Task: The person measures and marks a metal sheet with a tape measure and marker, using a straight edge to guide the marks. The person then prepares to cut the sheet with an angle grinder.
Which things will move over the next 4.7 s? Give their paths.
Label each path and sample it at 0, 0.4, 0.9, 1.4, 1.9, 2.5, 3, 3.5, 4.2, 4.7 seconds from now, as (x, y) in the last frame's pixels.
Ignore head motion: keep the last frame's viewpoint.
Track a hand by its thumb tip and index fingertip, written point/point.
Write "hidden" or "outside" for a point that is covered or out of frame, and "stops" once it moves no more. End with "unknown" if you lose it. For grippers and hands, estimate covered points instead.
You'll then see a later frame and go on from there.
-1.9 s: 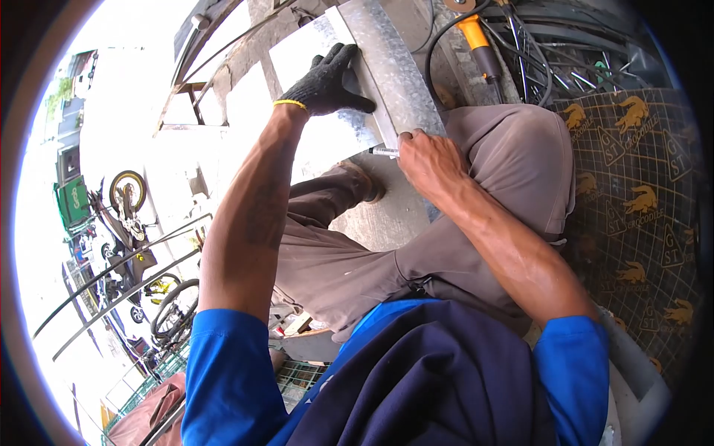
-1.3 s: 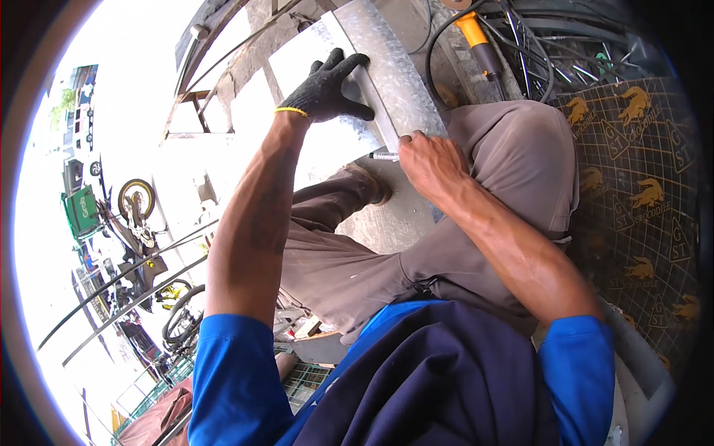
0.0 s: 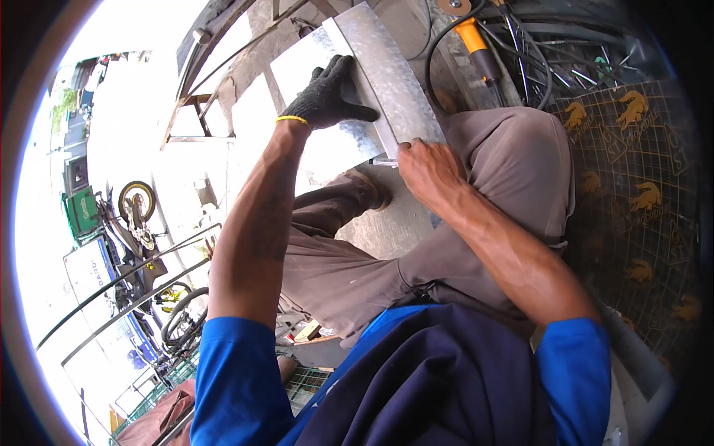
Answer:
flat metal straight edge: (364, 87) (360, 85) (357, 75) (356, 78) (366, 101) stops
white marker pen: (390, 163) (397, 177) (394, 185) (406, 182) (404, 183) (393, 189) (394, 190) (409, 164) (405, 167) (403, 166)
right hand: (414, 166)/(413, 164) (404, 179)/(410, 175) (392, 181)/(396, 169) (409, 180)/(404, 168) (411, 179)/(399, 163) (401, 180)/(389, 167) (412, 188)/(388, 167) (410, 166)/(411, 157) (409, 171)/(411, 160) (400, 173)/(414, 160)

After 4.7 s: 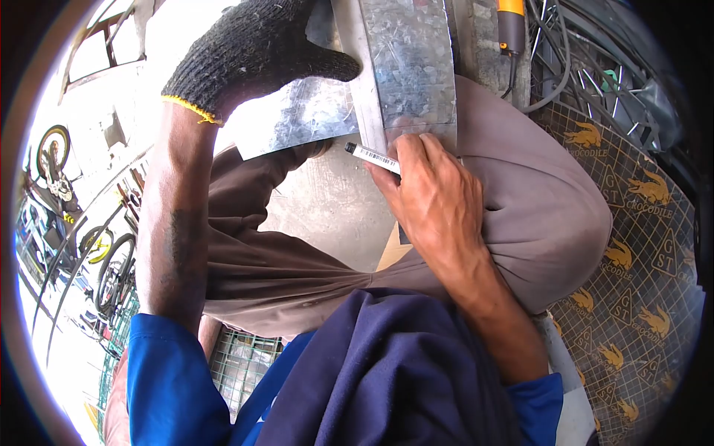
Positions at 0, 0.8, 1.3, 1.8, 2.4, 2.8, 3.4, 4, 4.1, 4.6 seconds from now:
flat metal straight edge: (354, 42) (356, 45) (354, 34) (351, 24) (347, 3) (346, 2) (347, 3) (351, 22) stops

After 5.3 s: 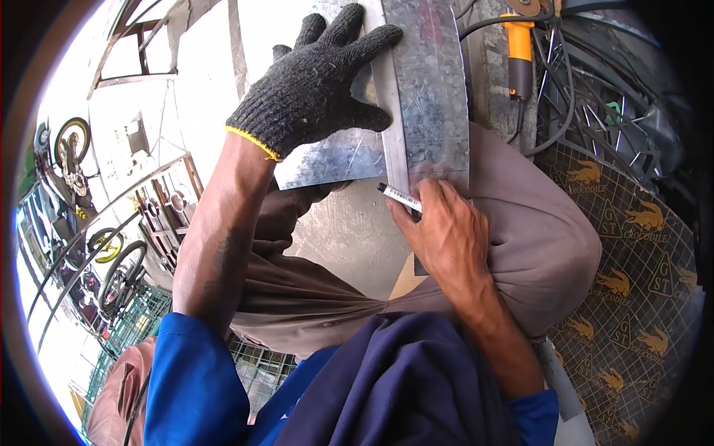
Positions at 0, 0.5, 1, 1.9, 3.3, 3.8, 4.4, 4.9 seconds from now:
white marker pen: (407, 201) (408, 200) (407, 202) (407, 203) (482, 376) (467, 280) (473, 283) (485, 270)
right hand: (396, 206)/(423, 199) (397, 207)/(422, 199) (396, 206)/(423, 200) (396, 207)/(423, 199) (424, 397)/(415, 370) (491, 291)/(506, 232) (536, 283)/(532, 236) (547, 263)/(540, 216)

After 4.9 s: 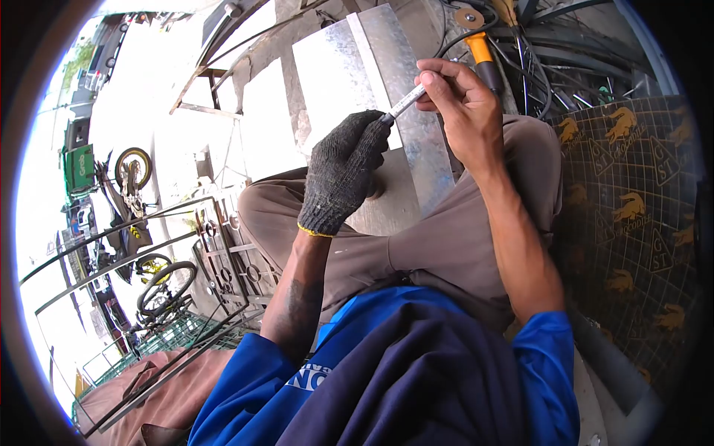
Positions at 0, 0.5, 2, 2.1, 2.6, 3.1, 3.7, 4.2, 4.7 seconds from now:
white marker pen: (406, 103) (416, 83) (388, 13) (385, 13) (382, 16) (381, 12) (392, 42) (403, 58) (415, 82)
left hand: (381, 126)/(382, 124) (359, 96)/(367, 93) (380, 98)/(368, 70) stops
right hand: (425, 77)/(417, 67) (426, 87)/(434, 67) (370, 11)/(373, 11) (369, 12)/(370, 12) (368, 15)/(368, 13) (364, 11)/(372, 21) (379, 45)/(378, 40) (384, 62)/(386, 61) (390, 83)/(405, 88)

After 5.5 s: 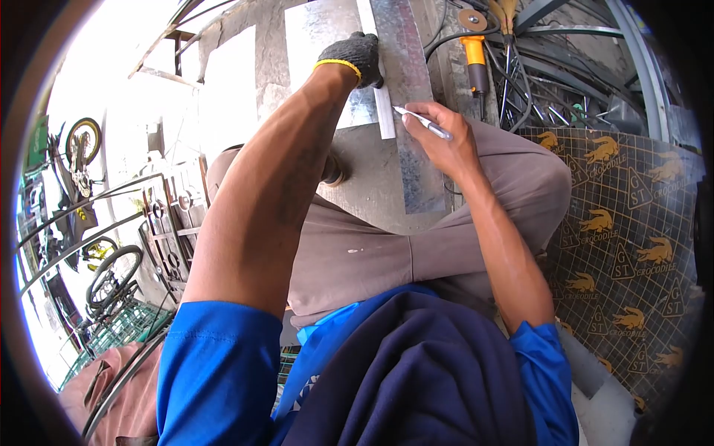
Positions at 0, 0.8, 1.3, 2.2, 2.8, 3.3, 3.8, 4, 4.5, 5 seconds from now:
flat metal straight edge: (375, 58) (370, 65) (360, 71) stops
white marker pen: (424, 123) (477, 175) (478, 173) (525, 202) (476, 276) (456, 308) (454, 366) (455, 356) (548, 208) (534, 212)
left hand: (378, 82)/(371, 47) (371, 86)/(372, 51) (362, 112)/(353, 89) (424, 320)/(419, 308) (388, 289)/(385, 258) (407, 311)/(408, 287) (427, 352)/(415, 327) (416, 333)/(401, 312) (319, 173)/(307, 135) (371, 140)/(368, 149)
right hand: (407, 121)/(408, 110) (459, 161)/(460, 149) (463, 161)/(460, 149) (500, 187)/(510, 174) (490, 268)/(452, 261) (448, 318)/(403, 263) (440, 393)/(429, 355) (442, 384)/(430, 354) (547, 242)/(549, 203) (525, 231)/(533, 201)

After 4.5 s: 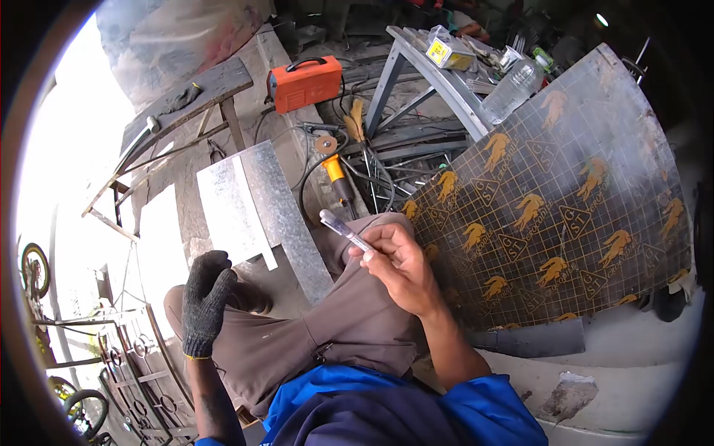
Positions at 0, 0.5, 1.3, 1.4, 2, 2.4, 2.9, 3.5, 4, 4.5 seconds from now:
galvanized metal sheet: (248, 207) (248, 207) (248, 207) (248, 207) (248, 207) (248, 207) (248, 207) (252, 207) (253, 205) (249, 183)
flat metal straight edge: (253, 212) (254, 212) (330, 206) (388, 212) (413, 316) (412, 329) (415, 322) hidden hidden hidden
white marker pen: (355, 237) (384, 254) (361, 247) (428, 237) hidden hidden hidden hidden hidden hidden
left hand: (234, 273)/(224, 253) (271, 261)/(272, 269) (351, 312)/(352, 296) (355, 307)/(358, 298) (294, 280)/(297, 282) (299, 283)/(301, 281) (291, 282)/(292, 279) (297, 273)/(291, 284) (299, 268)/(303, 275) (296, 215)/(292, 226)
right hand: (365, 255)/(357, 235) (383, 269)/(382, 249) (359, 264)/(350, 267) (413, 258)/(400, 263) (407, 347)/(410, 349) (394, 363)/(393, 363) (404, 335)/(403, 335) (415, 312)/(411, 313) (431, 289)/(427, 286) (422, 249)/(421, 240)

